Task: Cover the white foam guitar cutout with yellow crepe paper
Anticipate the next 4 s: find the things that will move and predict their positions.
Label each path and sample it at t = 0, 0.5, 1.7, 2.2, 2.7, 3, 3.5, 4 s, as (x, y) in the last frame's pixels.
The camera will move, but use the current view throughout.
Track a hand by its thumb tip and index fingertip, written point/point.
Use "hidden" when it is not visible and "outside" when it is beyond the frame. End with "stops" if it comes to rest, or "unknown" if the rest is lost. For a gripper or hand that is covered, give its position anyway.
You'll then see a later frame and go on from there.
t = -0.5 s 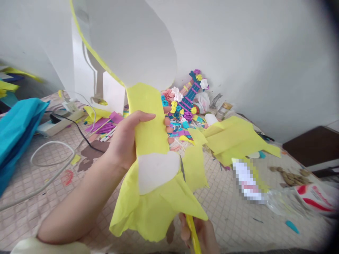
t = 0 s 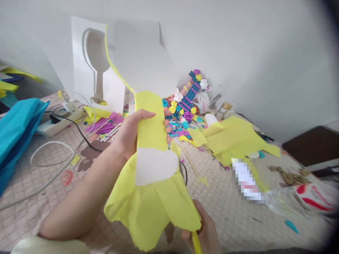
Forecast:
white foam guitar cutout with yellow crepe paper: (150, 119) (152, 120) (105, 94) (125, 102) (139, 107) (154, 117) (158, 123) (157, 118)
scissors with red and yellow handles: (195, 238) (193, 242) (184, 157) (180, 153) (214, 132) (200, 147) (209, 151) (201, 151)
small yellow crepe paper offcut: hidden hidden (165, 167) (174, 161) (201, 142) (204, 135) stops
left hand: (155, 115)/(169, 110) (159, 117)/(173, 113) (108, 85)/(135, 85) unknown
right hand: (177, 221)/(179, 211) (173, 218)/(178, 207) (177, 164)/(182, 163) (177, 159)/(181, 154) (202, 135)/(204, 137) (184, 154)/(186, 155) (187, 159)/(193, 157) (182, 160)/(189, 159)

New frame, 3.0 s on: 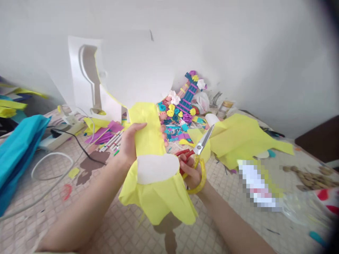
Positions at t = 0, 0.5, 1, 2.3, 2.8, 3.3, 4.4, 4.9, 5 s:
white foam guitar cutout with yellow crepe paper: (146, 126) (151, 131) (148, 126) (216, 136) (207, 140) (206, 141) (205, 139) (205, 136) (200, 138)
scissors with red and yellow handles: (198, 152) (208, 156) (199, 157) (229, 160) (216, 157) (214, 155) (211, 155) (212, 158) (210, 158)
left hand: (148, 125)/(163, 119) (154, 130)/(164, 121) (154, 128)/(163, 120) unknown
right hand: (180, 162)/(184, 162) (185, 166)/(192, 163) (179, 168)/(188, 166) (197, 157)/(208, 161) (192, 157)/(203, 160) (191, 158)/(200, 161) (189, 160)/(201, 160) (191, 162)/(202, 163) (189, 164)/(200, 165)

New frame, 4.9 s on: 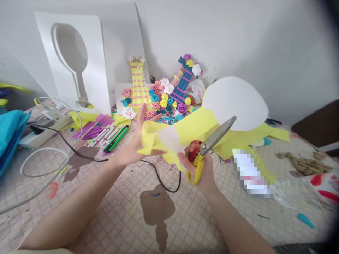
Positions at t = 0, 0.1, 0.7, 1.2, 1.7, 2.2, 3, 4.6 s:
white foam guitar cutout with yellow crepe paper: (195, 125) (190, 128) (175, 130) (165, 123) (163, 127) (161, 124) (158, 114) (151, 107)
scissors with red and yellow handles: (202, 149) (201, 149) (195, 151) (214, 165) (212, 168) (214, 166) (216, 159) (233, 160)
left hand: (163, 145)/(161, 117) (164, 141)/(162, 116) (156, 129)/(158, 130) (138, 118)/(144, 118) (141, 122)/(149, 125) (139, 121)/(145, 126) (139, 119)/(149, 118) (130, 113)/(143, 112)
right hand: (180, 155)/(192, 155) (178, 156)/(190, 157) (182, 161)/(192, 154) (213, 175)/(219, 162) (210, 181)/(214, 163) (212, 182)/(220, 164) (216, 173)/(223, 156) (230, 178)/(231, 160)

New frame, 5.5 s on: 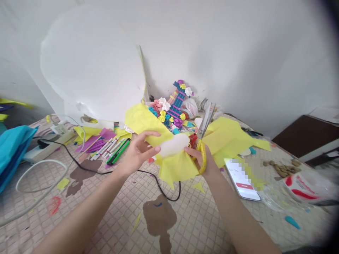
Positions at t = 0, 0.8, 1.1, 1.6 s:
white foam guitar cutout with yellow crepe paper: (144, 121) (150, 122) (151, 123) (154, 125)
scissors with red and yellow handles: (200, 138) (196, 148) stops
right hand: (184, 149)/(186, 143) (182, 156)/(185, 154) stops

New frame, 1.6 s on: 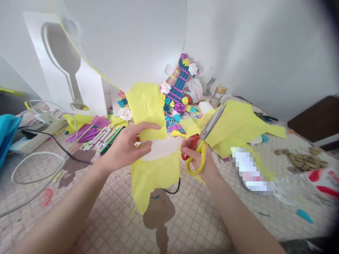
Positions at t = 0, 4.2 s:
scissors with red and yellow handles: (201, 140) (192, 141)
right hand: (182, 148)/(187, 144) (178, 155)/(184, 154)

